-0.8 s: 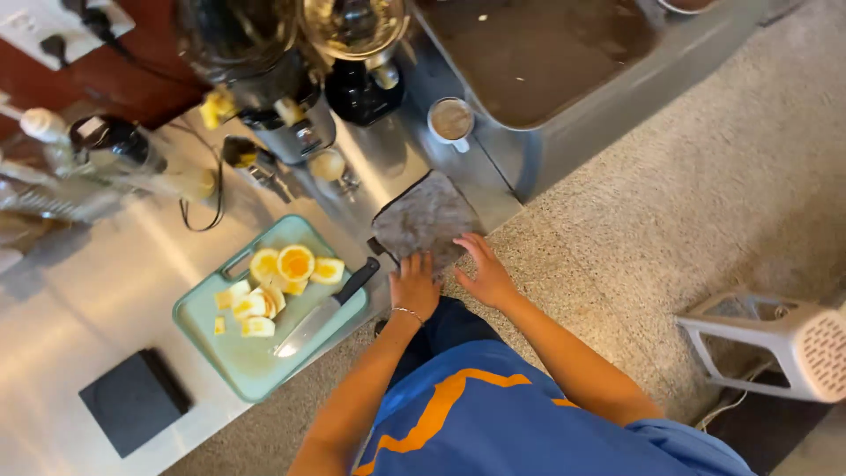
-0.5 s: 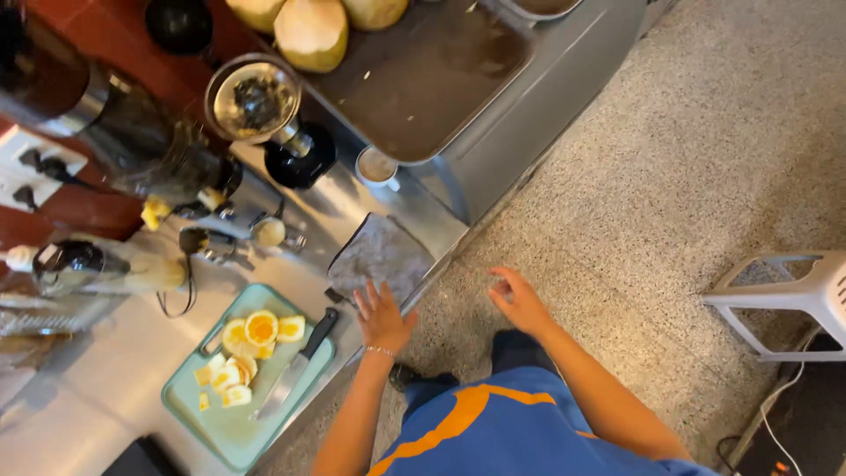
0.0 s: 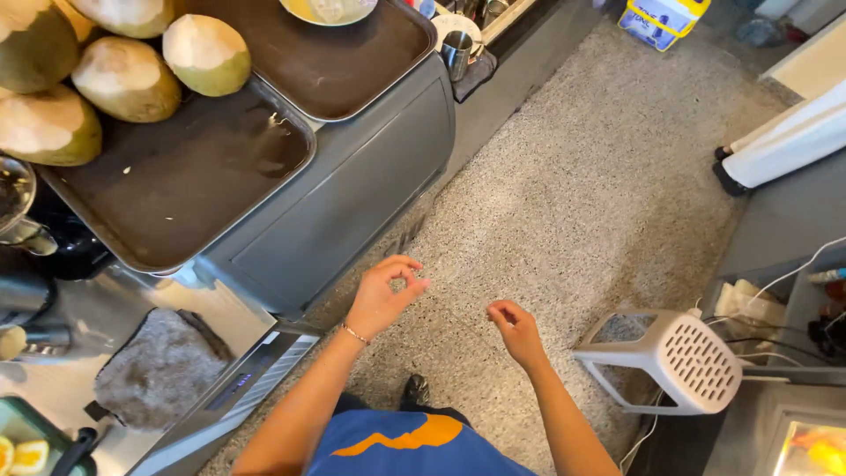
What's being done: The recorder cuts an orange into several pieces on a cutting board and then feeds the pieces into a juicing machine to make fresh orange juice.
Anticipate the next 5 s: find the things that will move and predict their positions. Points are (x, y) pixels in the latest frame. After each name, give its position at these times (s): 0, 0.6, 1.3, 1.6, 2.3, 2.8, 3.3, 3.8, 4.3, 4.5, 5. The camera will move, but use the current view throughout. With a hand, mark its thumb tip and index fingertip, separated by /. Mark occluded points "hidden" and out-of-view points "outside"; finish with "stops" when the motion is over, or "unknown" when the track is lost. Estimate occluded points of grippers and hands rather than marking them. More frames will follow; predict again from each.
clear textured drinking glass: hidden hidden hidden hidden hidden (488, 162) (292, 396) outside outside outside outside
left hand: (424, 282)/(411, 284) (501, 105)/(502, 105) outside outside outside (491, 158)/(460, 171) (323, 474)/(308, 470) outside outside outside outside
right hand: (492, 310)/(490, 310) (560, 143)/(552, 142) outside outside unknown

